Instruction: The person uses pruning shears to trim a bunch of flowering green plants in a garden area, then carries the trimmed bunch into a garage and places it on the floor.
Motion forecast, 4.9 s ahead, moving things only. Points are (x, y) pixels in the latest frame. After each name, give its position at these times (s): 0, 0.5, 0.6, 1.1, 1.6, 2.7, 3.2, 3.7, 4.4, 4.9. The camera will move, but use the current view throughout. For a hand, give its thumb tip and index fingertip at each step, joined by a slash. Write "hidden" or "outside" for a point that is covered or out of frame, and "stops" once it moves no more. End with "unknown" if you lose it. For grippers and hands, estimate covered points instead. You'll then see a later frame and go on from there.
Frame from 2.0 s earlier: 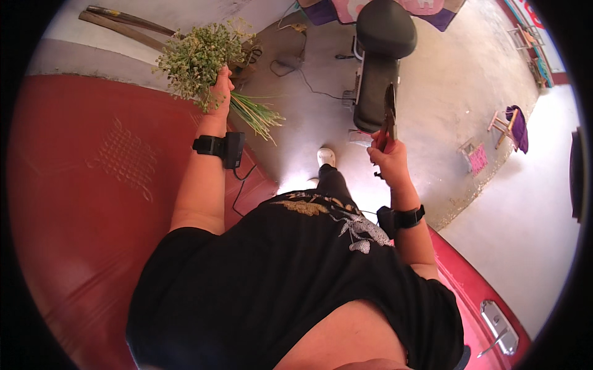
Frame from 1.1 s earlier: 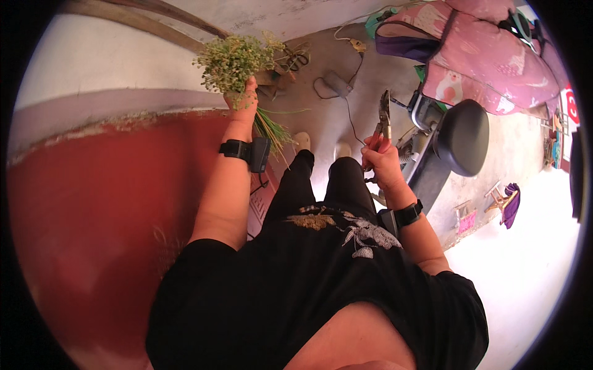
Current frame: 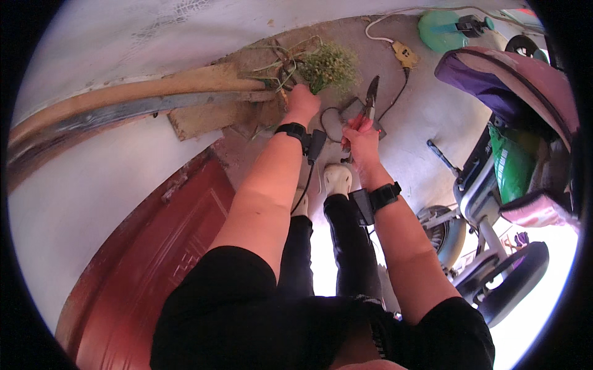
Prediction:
bunch of flowering green stalks: (322, 74) (323, 68) (322, 68) (302, 114) (146, 170) hidden (110, 334) outside (411, 326) (402, 334)
red-handled pruning shears: (368, 109) (373, 111) (374, 113) (398, 161) (452, 240) (391, 315) (369, 311) (439, 334) (446, 313) (443, 315)
long pale green leaf strip: (272, 68) (272, 68) (277, 67) (267, 94) (245, 168) outside (237, 342) (363, 364) (403, 308) (389, 313)
left hand: (316, 97)/(309, 93) (309, 84)/(306, 78) (315, 86)/(310, 83) (302, 135)/(295, 131) (168, 166)/(164, 163) unknown
right hand: (345, 129)/(349, 123) (350, 128)/(353, 123) (352, 131)/(354, 125) (372, 181)/(375, 172) (415, 267)/(422, 252) (344, 345)/(351, 319) (346, 341)/(365, 310) (414, 349)/(433, 333) (433, 318)/(450, 316) (423, 322)/(453, 313)

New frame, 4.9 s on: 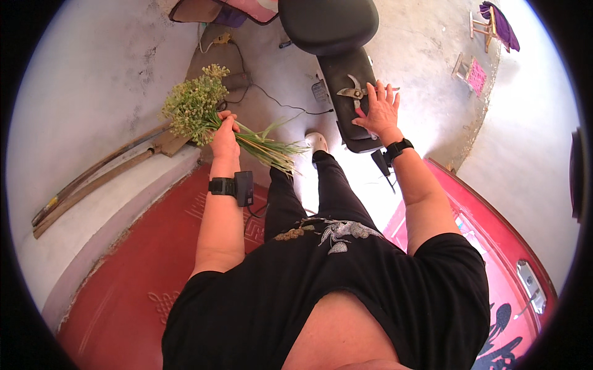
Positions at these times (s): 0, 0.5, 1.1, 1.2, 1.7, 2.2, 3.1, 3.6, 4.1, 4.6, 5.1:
bunch of flowering green stalks: (213, 116) (174, 156) (145, 190) (145, 188) (164, 181) (186, 173) (184, 165) (155, 176) (136, 190) (116, 225) (95, 237)
black-handled scissors: (214, 105) (214, 105) (214, 105) (214, 105) (214, 105) (214, 105) (220, 112) (225, 99) (175, 160) (150, 185) (129, 199)
long pale green leaf strip: (271, 128) (224, 150) (167, 170) (159, 173) (166, 142) (193, 128) (197, 138) (159, 134) (139, 156) (114, 179) (96, 206)
left hand: (229, 114)/(228, 112) (186, 149)/(185, 144) (155, 182)/(155, 179) (155, 182)/(157, 179) (168, 174)/(170, 175) (191, 163)/(194, 165) (191, 158)/(190, 160) (160, 167)/(159, 168) (141, 180)/(142, 181) (121, 215)/(122, 212) (102, 231)/(102, 232)
right hand: (359, 119)/(372, 84) (314, 143)/(322, 117) (177, 189)/(179, 184) (167, 185)/(171, 183) (171, 156)/(174, 155) (220, 105)/(222, 104) (225, 108)/(226, 106) (234, 97)/(234, 90) (183, 168)/(182, 166) (158, 188)/(158, 191) (136, 202)/(136, 204)

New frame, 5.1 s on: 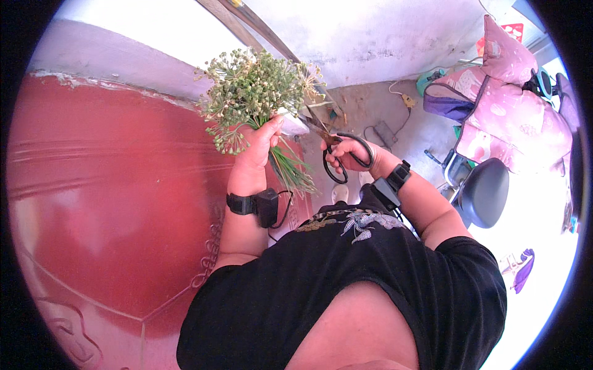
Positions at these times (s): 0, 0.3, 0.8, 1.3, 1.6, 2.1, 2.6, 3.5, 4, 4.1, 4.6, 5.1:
bunch of flowering green stalks: (258, 106) (251, 105) (255, 107) (236, 120) (214, 111) (333, 113) (419, 203) (438, 235) (471, 268) (476, 273) (485, 304) (484, 302)
black-handled scissors: (332, 142) (324, 129) (317, 118) (328, 105) (349, 78) (404, 186) (437, 248) (465, 230) hidden hidden hidden hidden
long pale green leaf strip: (315, 105) hidden hidden hidden hidden (378, 121) (428, 215) (445, 243) (479, 279) (479, 284) (486, 319) (457, 311)
left hand: (280, 119)/(277, 118) (272, 113)/(269, 113) (270, 118)/(268, 115) (254, 122)/(250, 119) (242, 111)/(239, 110) (358, 130)/(356, 128) (418, 219)/(420, 213) (440, 247)/(439, 244) (463, 281)/(465, 280) (467, 285)/(469, 284) (478, 313)/(481, 309) (470, 294)/(471, 290)
right hand: (336, 153)/(324, 148) (323, 137)/(316, 134) (313, 128)/(308, 124) (326, 112)/(322, 106) (343, 91)/(338, 79) (394, 191)/(407, 184) (434, 254)/(440, 248) (461, 234)/(463, 226) (469, 279)/(467, 276) (476, 287)/(476, 285) (479, 315)/(480, 313) (464, 320)/(467, 324)

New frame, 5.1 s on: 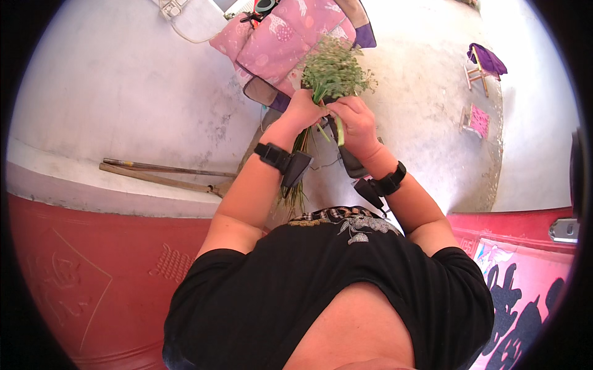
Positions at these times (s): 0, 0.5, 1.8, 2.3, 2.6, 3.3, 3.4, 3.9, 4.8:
bunch of flowering green stalks: (324, 88) (338, 127) (376, 137) (371, 148) (370, 144) (372, 143) (372, 143) (373, 140) (376, 139)
long pale green leaf strip: (337, 125) (343, 111) (373, 118) (361, 130) (362, 123) (370, 128) (377, 131) (375, 133) (376, 138)
left hand: (332, 108)/(326, 108) (337, 125)/(336, 121) (375, 138)/(377, 133) (375, 140)/(380, 137) (372, 131)/(378, 127) (357, 112)/(355, 98) (349, 111)/(345, 96) (367, 130)/(367, 132) (373, 137)/(373, 137)
right hand: (339, 113)/(334, 106) (345, 116)/(348, 117) (378, 125)/(379, 128) (381, 136)/(382, 139) (375, 138)/(375, 140) (371, 135)/(371, 138) (372, 136)/(372, 139) (373, 139)/(370, 141) (378, 134)/(379, 133)

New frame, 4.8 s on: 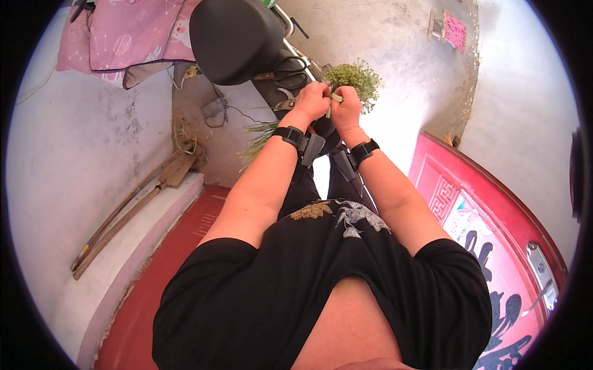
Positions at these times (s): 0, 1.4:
left hand: (327, 95)/(326, 92) (323, 85)/(324, 80)
right hand: (336, 95)/(338, 94) (344, 103)/(347, 106)

